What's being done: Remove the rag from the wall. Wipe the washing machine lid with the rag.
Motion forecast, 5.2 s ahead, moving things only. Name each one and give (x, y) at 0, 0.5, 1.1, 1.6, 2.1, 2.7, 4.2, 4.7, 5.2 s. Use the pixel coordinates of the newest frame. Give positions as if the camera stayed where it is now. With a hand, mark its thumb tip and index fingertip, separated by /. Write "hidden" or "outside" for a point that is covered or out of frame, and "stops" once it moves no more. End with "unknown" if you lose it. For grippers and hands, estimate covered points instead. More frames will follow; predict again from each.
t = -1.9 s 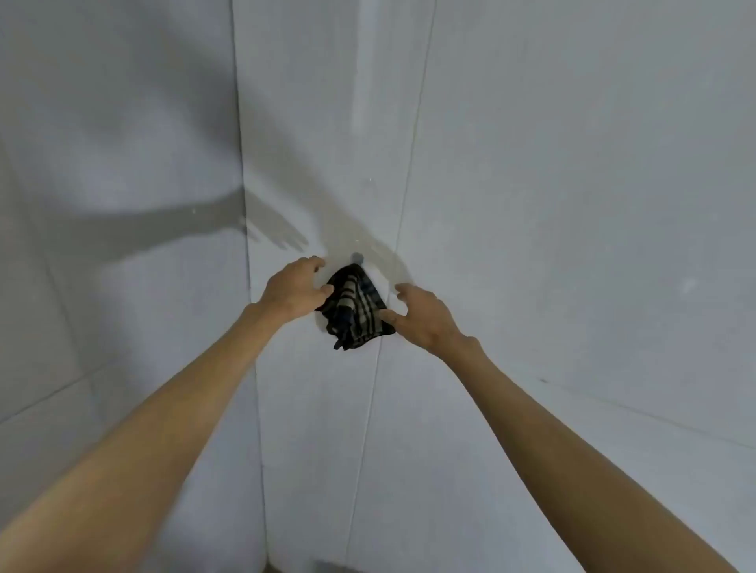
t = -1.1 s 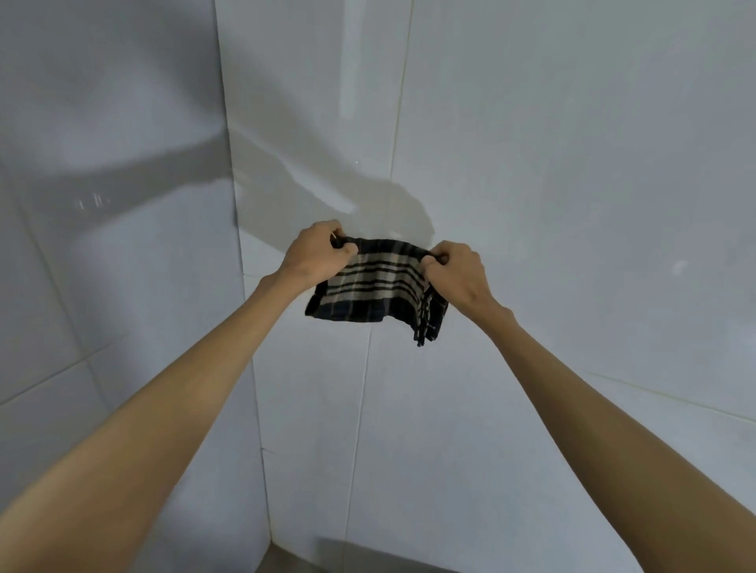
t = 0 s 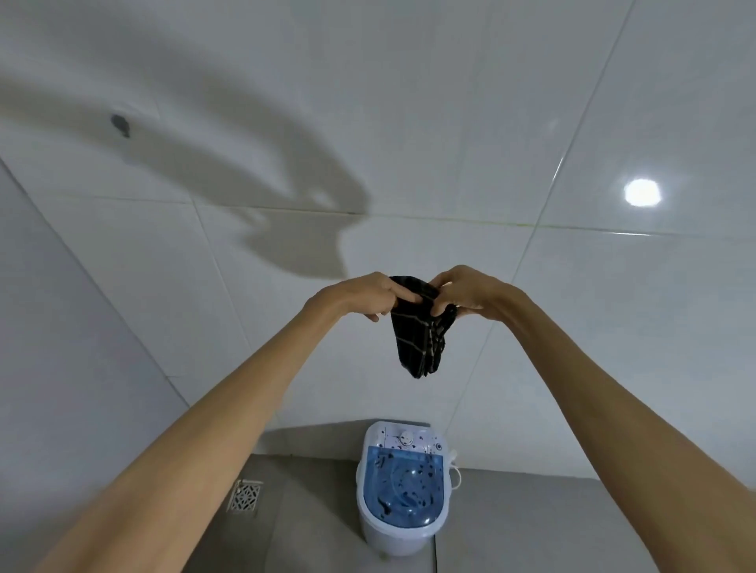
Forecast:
black plaid rag: (421, 324) (426, 342) (397, 377) (399, 417) (403, 451) (419, 519) (423, 516) (429, 520) (433, 526)
left hand: (381, 306)/(422, 301) (412, 332)/(401, 330) (390, 368)/(391, 364) (391, 409)/(390, 402) (394, 444)/(392, 441) (407, 508)/(401, 495) (388, 539)/(364, 484) stops
right hand: (438, 314)/(425, 306) (438, 326)/(434, 288) (411, 371)/(407, 349) (413, 400)/(410, 397) (416, 435)/(412, 427) (430, 499)/(426, 491) (402, 517)/(409, 493) (418, 526)/(420, 502) (424, 536)/(426, 509)

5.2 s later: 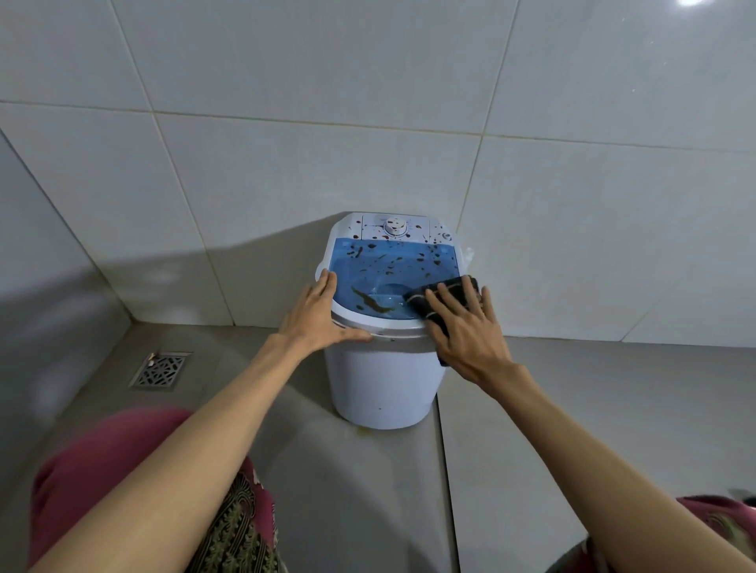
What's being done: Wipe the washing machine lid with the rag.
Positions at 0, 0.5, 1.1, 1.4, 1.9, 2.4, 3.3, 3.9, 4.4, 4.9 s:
black plaid rag: (446, 307) (430, 310) (427, 307) (420, 310) (397, 294) (418, 306) (440, 297) (452, 278) (451, 283) (446, 248)
left hand: (372, 335)/(331, 267) (374, 337)/(333, 267) (375, 337)/(333, 266) (363, 338)/(334, 268) (363, 334)/(323, 283) (366, 338)/(328, 279) (384, 315)/(339, 263) (384, 315)/(341, 262) (387, 318)/(341, 275) (388, 316)/(349, 268)
right hand: (432, 321)/(433, 291) (397, 323)/(403, 295) (391, 317)/(394, 286) (391, 331)/(387, 298) (354, 294)/(361, 268) (386, 323)/(382, 291) (412, 299)/(417, 276) (431, 278)/(441, 259) (432, 290)/(440, 270) (427, 253)/(437, 237)

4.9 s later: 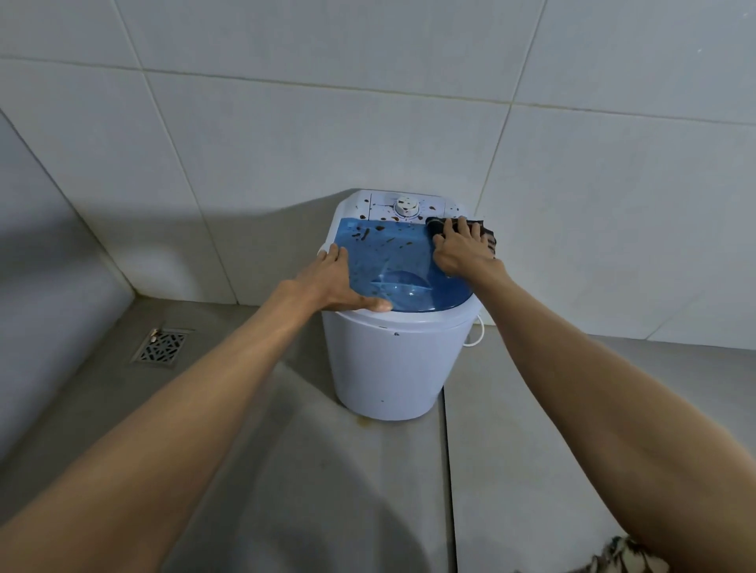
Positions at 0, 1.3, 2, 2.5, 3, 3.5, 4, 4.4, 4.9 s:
black plaid rag: (462, 234) (459, 237) (431, 256) (410, 277) (440, 276) (370, 260) (369, 259) (359, 227) (408, 244)
left hand: (392, 309)/(353, 252) (409, 282)/(367, 232) (354, 304)/(334, 244) (355, 305)/(331, 241) (340, 303)/(327, 242) (339, 305)/(328, 239) (339, 304)/(317, 225) (337, 301)/(307, 219) (339, 307)/(337, 221)
right hand: (441, 239)/(452, 220) (434, 242)/(440, 222) (387, 258)/(390, 234) (381, 297)/(367, 269) (392, 276)/(432, 248) (333, 275)/(336, 241) (331, 271)/(345, 238) (322, 235)/(337, 211) (379, 252)/(389, 225)

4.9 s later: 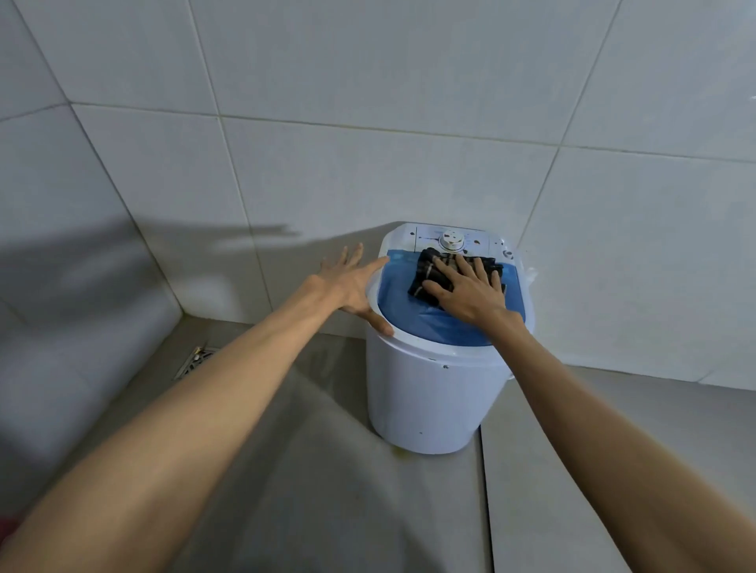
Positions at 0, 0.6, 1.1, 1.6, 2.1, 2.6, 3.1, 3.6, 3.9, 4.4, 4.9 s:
black plaid rag: (456, 276) (453, 283) (453, 258) (453, 272) (463, 209) (452, 245) (450, 248) (459, 241) (452, 242) (453, 239) (447, 242)
left hand: (390, 336)/(388, 253) (435, 300)/(435, 271) (438, 266)/(432, 247) (436, 270)/(431, 262) (449, 192)/(453, 184) (450, 251)/(450, 229) (441, 254)/(442, 246) (451, 236)/(452, 229) (443, 239)/(452, 223) (438, 243)/(443, 237) (434, 241)/(447, 233)
right hand: (428, 283)/(436, 258) (460, 296)/(469, 267) (458, 267)/(465, 246) (455, 283)/(460, 261) (488, 209)/(478, 198) (454, 240)/(453, 227) (458, 254)/(448, 244) (470, 239)/(466, 233) (462, 242)/(459, 232) (468, 249)/(467, 243) (450, 247)/(466, 242)

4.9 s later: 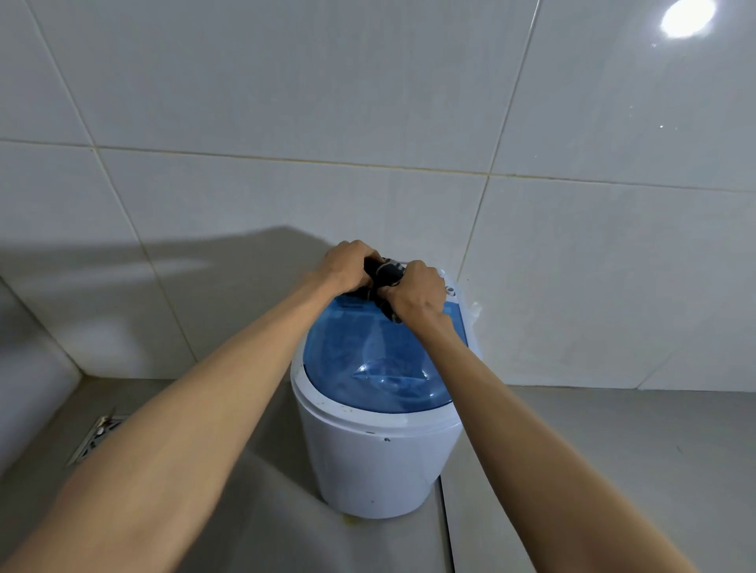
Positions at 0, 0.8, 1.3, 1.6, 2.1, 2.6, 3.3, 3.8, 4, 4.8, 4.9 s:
black plaid rag: (382, 281) (397, 284) (438, 309) (432, 322) (434, 280) (435, 301) (430, 303) (427, 283) (432, 310) (385, 323) (379, 321)
left hand: (367, 281)/(381, 271) (382, 289)/(374, 286) (429, 300)/(418, 270) (389, 333)/(341, 274) (374, 342)/(326, 319) (373, 346)/(318, 315) (377, 342)/(327, 290) (373, 341)/(328, 297) (376, 339)/(327, 293) (326, 364)/(310, 347) (325, 363)/(312, 351)
right hand: (385, 288)/(402, 280) (411, 284)/(401, 276) (448, 305)/(439, 272) (436, 334)/(430, 311) (428, 296)/(431, 268) (423, 317)/(434, 298) (420, 320)/(426, 293) (418, 302)/(430, 270) (423, 328)/(431, 299) (367, 343)/(365, 311) (366, 340)/(360, 308)

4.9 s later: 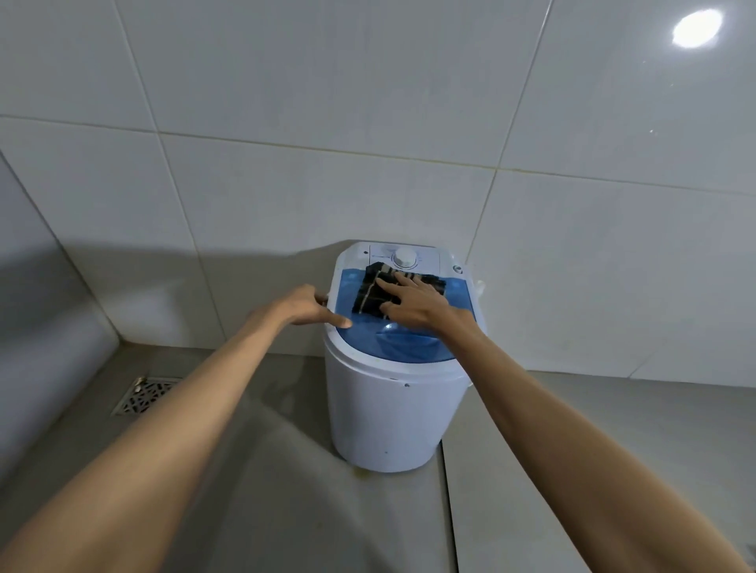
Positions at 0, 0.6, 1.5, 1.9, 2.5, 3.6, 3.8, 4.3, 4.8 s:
black plaid rag: (396, 291) (355, 251) (353, 254) (360, 279) (356, 301) (377, 334) (387, 337) (401, 328) (450, 306)
left hand: (349, 324)/(336, 315) (354, 327)/(333, 315) (355, 324)/(324, 302) (356, 336)/(325, 322) (358, 367)/(325, 327) (333, 295)/(313, 275) (348, 316)/(333, 296) (352, 316)/(333, 296) (353, 309)/(335, 293)
right hand: (385, 306)/(380, 280) (338, 263)/(341, 246) (337, 266)/(340, 249) (343, 294)/(345, 274) (336, 318)/(335, 295) (367, 357)/(353, 327) (380, 362)/(365, 331) (379, 350)/(382, 320) (442, 318)/(456, 296)

